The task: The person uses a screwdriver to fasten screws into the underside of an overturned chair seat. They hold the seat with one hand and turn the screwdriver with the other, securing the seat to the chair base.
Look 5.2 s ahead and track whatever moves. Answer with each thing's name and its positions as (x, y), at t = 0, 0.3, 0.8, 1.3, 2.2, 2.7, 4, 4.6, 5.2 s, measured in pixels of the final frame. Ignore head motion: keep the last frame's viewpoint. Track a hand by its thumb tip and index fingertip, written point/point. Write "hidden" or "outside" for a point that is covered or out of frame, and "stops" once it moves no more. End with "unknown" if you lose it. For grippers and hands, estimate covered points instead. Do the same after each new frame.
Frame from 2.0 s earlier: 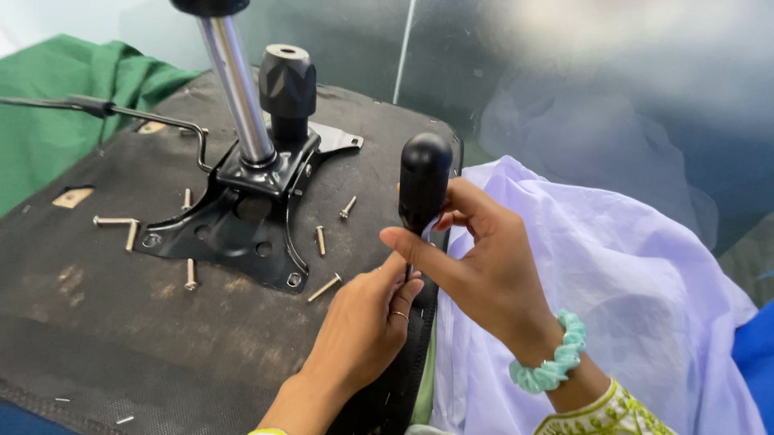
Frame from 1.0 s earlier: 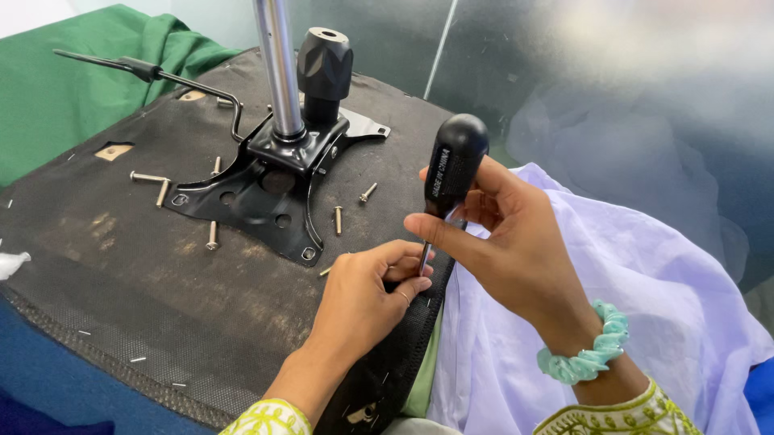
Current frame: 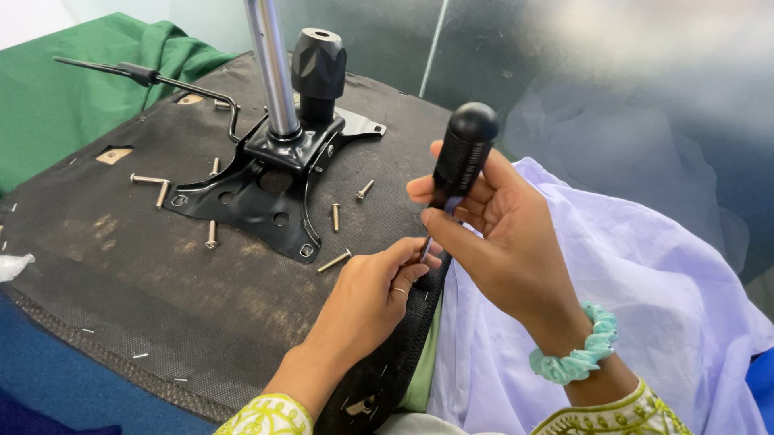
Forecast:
black-handled screwdriver: (455, 175) (461, 173) (435, 179) (463, 206) (430, 188) (439, 177) (426, 186) (441, 169) (464, 159)
left hand: (426, 264)/(429, 244) (422, 269)/(416, 255) (426, 274)/(421, 266) (424, 266)/(438, 231) (424, 269)/(410, 248) (422, 257)/(415, 254) (425, 269)/(411, 265) (425, 267)/(424, 244) (434, 267)/(416, 262)
right hand: (429, 218)/(436, 150) (429, 213)/(451, 138) (416, 217)/(422, 179) (422, 224)/(422, 167) (415, 232)/(416, 162) (414, 221)/(418, 173) (413, 241)/(422, 199) (425, 219)/(428, 182) (448, 213)/(451, 156)

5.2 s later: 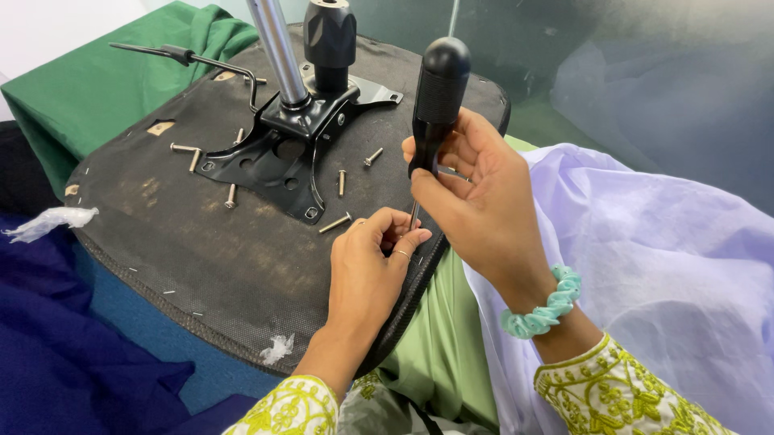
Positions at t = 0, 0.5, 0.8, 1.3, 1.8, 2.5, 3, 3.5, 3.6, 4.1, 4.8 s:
black-handled screwdriver: (432, 123) (411, 135) (404, 144) (439, 138) (433, 125) (432, 123) (425, 124) (418, 139) (414, 139) (411, 153) (436, 134)
left hand: (423, 234)/(407, 229) (422, 231)/(403, 230) (410, 229)/(411, 222) (421, 236)/(415, 222) (421, 235)/(414, 225) (424, 238)/(412, 225) (422, 239)/(410, 231) (416, 236)/(418, 215) (416, 233)/(418, 217) (419, 234)/(406, 226) (423, 230)/(415, 226)
right hand: (417, 176)/(421, 121) (404, 183)/(410, 133) (393, 183)/(399, 149) (408, 167)/(414, 140) (415, 158)/(414, 133) (423, 155)/(417, 125) (409, 172)/(436, 97) (389, 182)/(416, 131) (395, 184)/(432, 106) (386, 190)/(404, 168) (397, 178)/(410, 134)

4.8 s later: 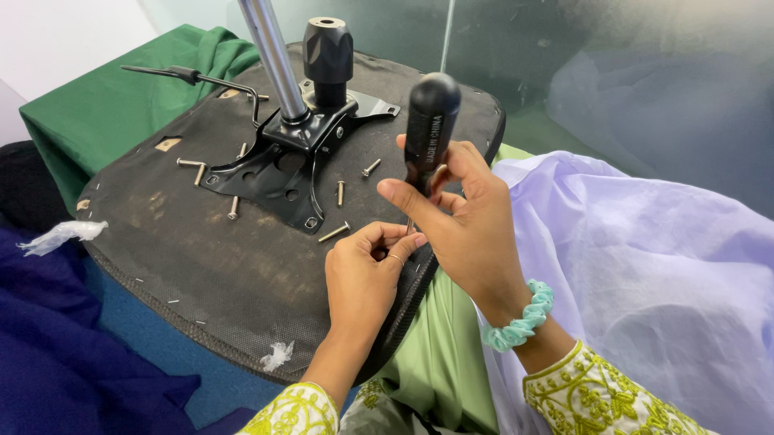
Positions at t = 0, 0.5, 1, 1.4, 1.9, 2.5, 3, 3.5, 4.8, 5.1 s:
black-handled screwdriver: (424, 147) (410, 144) (414, 156) (415, 149) (387, 166) (410, 142) (432, 143) (428, 147) (430, 165) (422, 161)
left hand: (417, 239)/(410, 235) (409, 240)/(406, 228) (405, 243)/(410, 223) (406, 244)/(406, 225) (408, 241)/(402, 212) (412, 239)/(405, 231) (417, 240)/(412, 229) (413, 240)/(411, 234) (423, 247)/(407, 244) (420, 243)/(411, 240)
right hand: (388, 190)/(400, 147) (395, 193)/(401, 153) (392, 195)/(406, 142) (402, 196)/(413, 135) (389, 205)/(395, 159) (404, 186)/(409, 149) (404, 178)/(410, 138) (400, 181)/(407, 135) (407, 209)/(414, 162) (408, 206)/(403, 164)

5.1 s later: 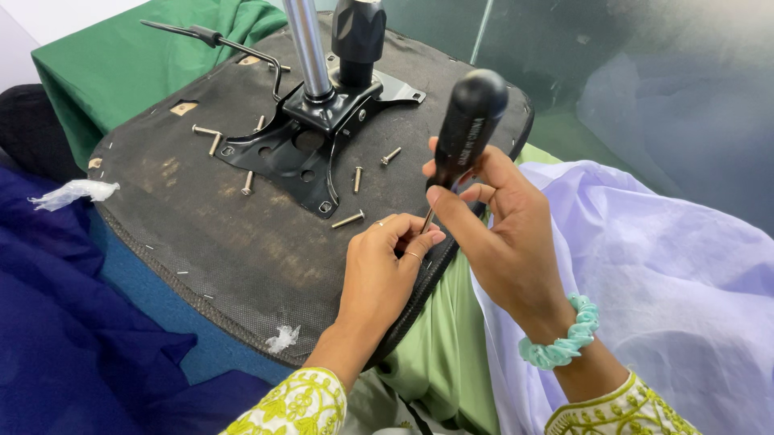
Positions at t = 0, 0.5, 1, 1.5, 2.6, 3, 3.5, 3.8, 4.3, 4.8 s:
black-handled screwdriver: (456, 151) (462, 127) (458, 134) (448, 125) (473, 124) (482, 135) (467, 134) (442, 127) (469, 134) (475, 140)
left hand: (437, 235)/(428, 231) (433, 233)/(431, 225) (434, 233)/(439, 214) (431, 232)/(434, 222) (443, 222)/(454, 218) (429, 233)/(448, 201) (438, 226)/(444, 217) (437, 224)/(437, 217) (435, 232)/(436, 209) (435, 229)/(433, 216)
right hand: (435, 198)/(434, 152) (443, 175)/(444, 140) (439, 180)/(442, 129) (427, 180)/(435, 132) (429, 162)/(456, 134) (432, 162)/(458, 132) (431, 159)/(444, 129) (413, 162)/(432, 129) (427, 161)/(445, 131) (432, 158)/(443, 144)

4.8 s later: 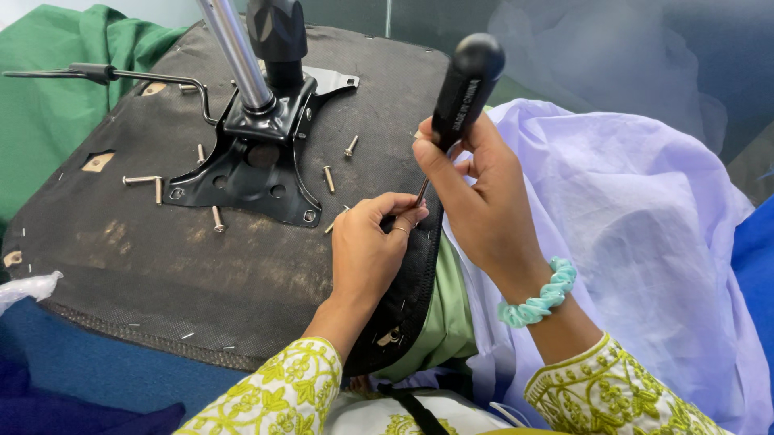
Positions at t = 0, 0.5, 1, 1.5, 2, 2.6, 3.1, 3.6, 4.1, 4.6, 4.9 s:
black-handled screwdriver: (453, 116) (435, 134) (440, 131) (420, 126) (425, 109) (413, 102) (432, 101) (427, 104) (437, 111) (399, 116) (445, 105)
right hand: (416, 145)/(420, 128) (411, 184)/(415, 153) (418, 173)/(431, 123) (392, 166)/(420, 127) (392, 152)/(412, 118) (400, 147)/(423, 88) (411, 151)/(435, 90) (408, 151)/(432, 93) (397, 154)/(422, 117) (385, 159)/(400, 125) (421, 150)/(426, 127)

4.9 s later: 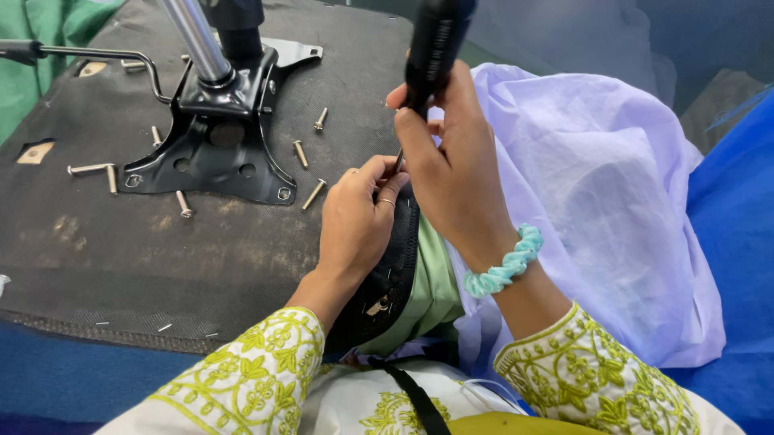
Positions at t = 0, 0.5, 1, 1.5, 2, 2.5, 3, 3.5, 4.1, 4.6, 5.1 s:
black-handled screwdriver: (426, 68) (414, 67) (426, 57) (406, 73) (410, 72) (400, 80) (416, 74) (423, 57) (461, 106) (418, 84) (412, 55)
left hand: (404, 176)/(401, 166) (411, 177)/(395, 179) (411, 173)/(406, 169) (412, 175)/(403, 161) (407, 174)/(401, 157) (402, 175)/(399, 170) (405, 179)/(399, 170) (404, 176)/(404, 168) (415, 178)/(401, 178) (408, 176)/(401, 150) (403, 165)/(397, 156)
right hand: (404, 117)/(407, 93) (384, 110)/(397, 70) (409, 119)/(417, 73) (386, 120)/(408, 64) (384, 110)/(406, 68) (382, 122)/(408, 72) (388, 120)/(406, 90) (396, 102)/(416, 51) (380, 123)/(412, 71) (363, 105)/(358, 78) (392, 98)/(432, 47)

